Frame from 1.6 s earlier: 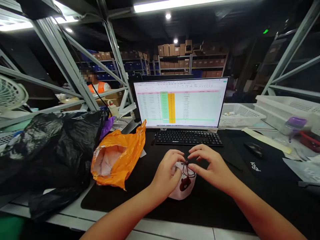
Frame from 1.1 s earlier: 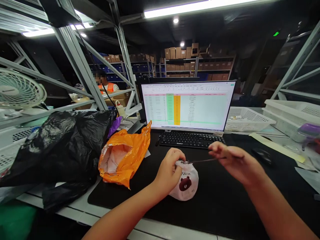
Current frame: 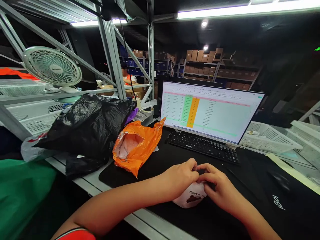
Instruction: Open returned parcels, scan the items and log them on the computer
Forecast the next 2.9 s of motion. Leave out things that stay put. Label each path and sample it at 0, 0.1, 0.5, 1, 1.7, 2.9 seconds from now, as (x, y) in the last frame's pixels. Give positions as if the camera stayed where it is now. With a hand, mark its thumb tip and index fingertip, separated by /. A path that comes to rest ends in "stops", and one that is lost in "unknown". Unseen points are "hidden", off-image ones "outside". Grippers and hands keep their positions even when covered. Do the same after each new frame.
white drawstring pouch with bear print: (191, 195) (189, 198) (189, 198) (180, 186) (191, 194) (206, 180)
left hand: (191, 182)/(196, 182) (190, 189)/(196, 189) (180, 210)/(183, 195) (164, 174)/(165, 178) (180, 203)/(182, 188) (190, 174)/(184, 177)
right hand: (207, 185)/(195, 186) (208, 190)/(195, 193) (195, 203)/(196, 198) (200, 194)/(193, 186) (198, 209)/(200, 192) (216, 163)/(213, 159)

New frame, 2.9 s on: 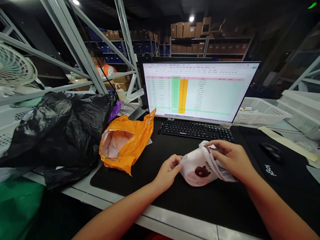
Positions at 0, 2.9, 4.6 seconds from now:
white drawstring pouch with bear print: (202, 167) (115, 137) (118, 144)
round white jar with beige label: hidden (182, 172) (171, 164)
left hand: (185, 165)/(180, 167) (132, 148)/(128, 152) (161, 150)/(180, 152)
right hand: (211, 149)/(208, 145) (184, 172)/(184, 162) (169, 177)/(174, 144)

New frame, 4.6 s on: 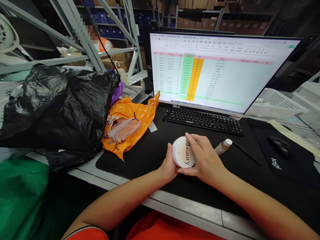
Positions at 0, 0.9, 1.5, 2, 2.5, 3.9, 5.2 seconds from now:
round white jar with beige label: (181, 153) (177, 159) (179, 147) (172, 141) (171, 140) (165, 142) (164, 141)
round white jar with blue label: hidden hidden (182, 154) (182, 154) (182, 154) (192, 142) (177, 153)
white jar lid with black lettering: (186, 153) (180, 158) (182, 147) (187, 148) (195, 131) hidden hidden
white jar lid with black lettering: hidden hidden hidden hidden hidden (189, 142) (180, 153)
left hand: (171, 139)/(189, 141) (179, 140)/(186, 150) (173, 139)/(183, 137) (165, 130)/(179, 135) (157, 127)/(177, 128) (176, 142)/(177, 126) (166, 146)/(179, 144)
right hand: (179, 166)/(187, 133) (184, 164)/(170, 155) (176, 161)/(182, 130) (192, 159)/(178, 152) (190, 138)/(198, 121) (189, 153)/(193, 127) (171, 168)/(182, 137)

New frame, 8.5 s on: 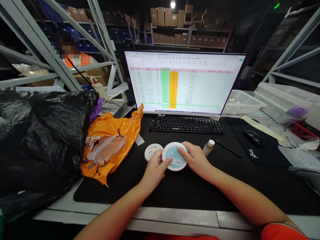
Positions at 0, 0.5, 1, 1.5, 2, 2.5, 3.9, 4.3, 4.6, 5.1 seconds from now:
round white jar with beige label: (153, 152) (159, 151) (162, 154) (172, 163) (174, 164) (174, 164) (171, 166) stops
round white jar with blue label: (174, 157) (193, 170) stops
small bottle with white cap: (208, 148) (208, 148) (208, 148) (208, 148) (208, 148) (208, 148) (211, 153) (208, 155) (205, 154) (174, 141)
gray barcode scanner: (307, 176) (307, 176) (316, 186) (232, 175) (193, 160) (216, 163) (258, 185) (261, 188) (261, 188) (286, 168)
left hand: (174, 156)/(170, 157) (169, 157)/(162, 144) (166, 164)/(161, 145) (175, 173)/(172, 150) (176, 178)/(170, 144) (179, 175)/(172, 148) (214, 153)/(209, 143) (211, 157)/(208, 146) (208, 157)/(205, 145) (174, 145)/(180, 139)
right hand: (177, 147)/(179, 153) (206, 164)/(208, 164) (302, 176)/(312, 192) (229, 188)/(235, 190) (194, 172)/(198, 171) (214, 175)/(218, 178) (247, 195)/(248, 201) (249, 198)/(255, 211) (249, 200)/(252, 207) (279, 169)/(290, 177)

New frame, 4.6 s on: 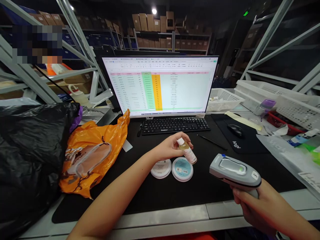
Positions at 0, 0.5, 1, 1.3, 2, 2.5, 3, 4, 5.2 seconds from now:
small bottle with white cap: (187, 151) (160, 143) (151, 144) (151, 144) (149, 145) (149, 144) (149, 145) (150, 144) hidden
gray barcode scanner: (237, 175) (262, 154) (266, 155) (269, 156) (269, 156) (269, 156) (269, 156) (269, 156) hidden
left hand: (191, 153)/(188, 143) (160, 146)/(166, 140) (154, 145)/(151, 134) (154, 147)/(152, 142) (155, 145)/(153, 144) (155, 145)/(153, 144) (156, 145)/(153, 143) (155, 145)/(153, 145) (167, 178)/(168, 156)
right hand: (229, 188)/(234, 194) (257, 156)/(266, 161) (246, 139)/(254, 133) (225, 129)/(228, 124) (231, 129)/(233, 125) (231, 129)/(232, 125) (209, 127)/(205, 124) (184, 127)/(182, 122) (219, 100)/(222, 100)

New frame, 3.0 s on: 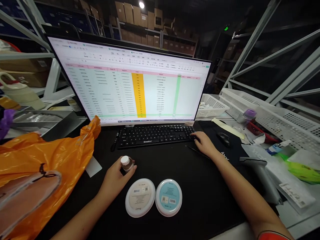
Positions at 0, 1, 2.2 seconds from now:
round white jar with beige label: (140, 197) (140, 197) (148, 195)
left hand: (136, 165)/(132, 161) (135, 165)/(133, 164) (150, 212)/(153, 178)
right hand: (200, 138)/(195, 134) (172, 139)/(170, 132) (211, 110)/(214, 109)

